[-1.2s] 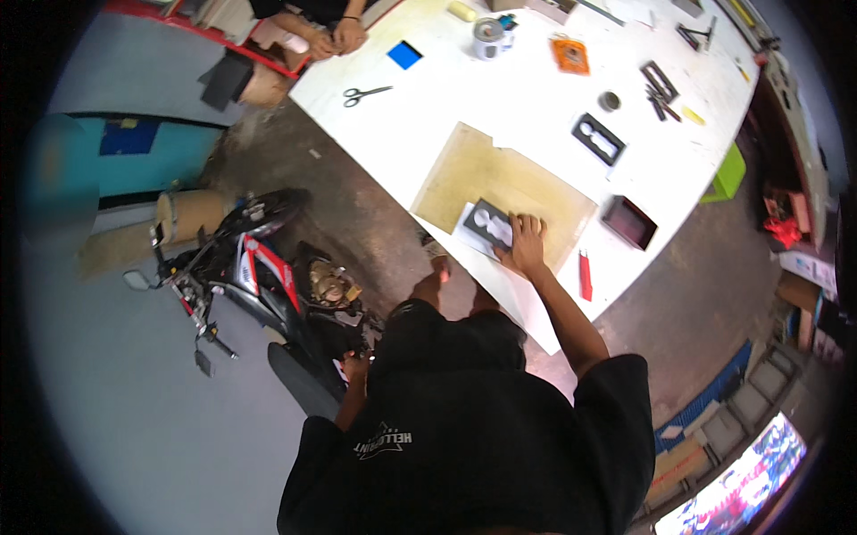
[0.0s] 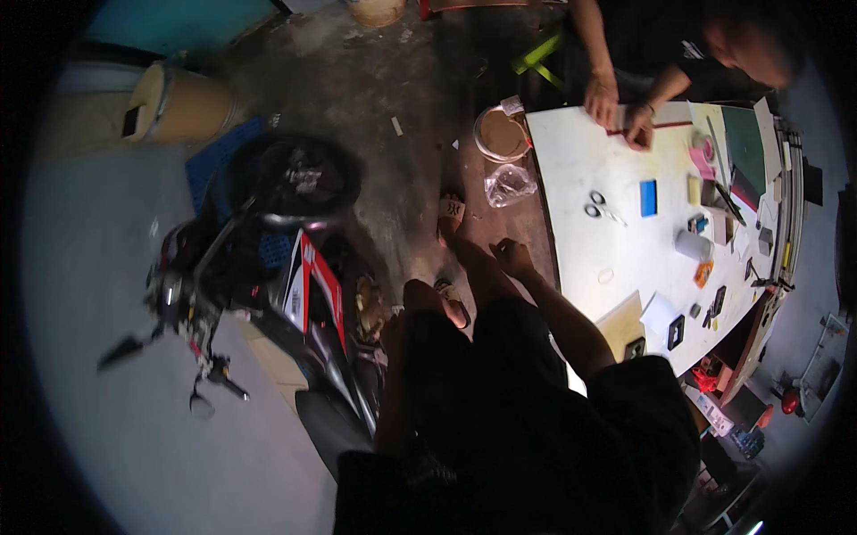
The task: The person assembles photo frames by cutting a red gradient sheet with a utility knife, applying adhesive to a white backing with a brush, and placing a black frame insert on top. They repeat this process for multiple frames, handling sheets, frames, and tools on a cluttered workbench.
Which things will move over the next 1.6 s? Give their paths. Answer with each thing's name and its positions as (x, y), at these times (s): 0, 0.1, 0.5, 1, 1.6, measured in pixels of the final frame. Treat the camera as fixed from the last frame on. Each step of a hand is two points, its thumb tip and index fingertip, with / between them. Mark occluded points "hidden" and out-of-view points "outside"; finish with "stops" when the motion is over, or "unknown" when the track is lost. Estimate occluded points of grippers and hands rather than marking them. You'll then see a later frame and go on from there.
flat glue brush: (516, 114) (516, 114) (512, 106) (502, 138) (499, 139)
left hand: (405, 317)/(403, 324) (405, 305)/(400, 303) (407, 264)/(381, 253) (409, 267)/(387, 258) (407, 261)/(386, 257)
right hand: (490, 245)/(499, 249) (484, 210)/(495, 212) (521, 130)/(531, 127) (518, 156)/(521, 152) (513, 147)/(515, 140)

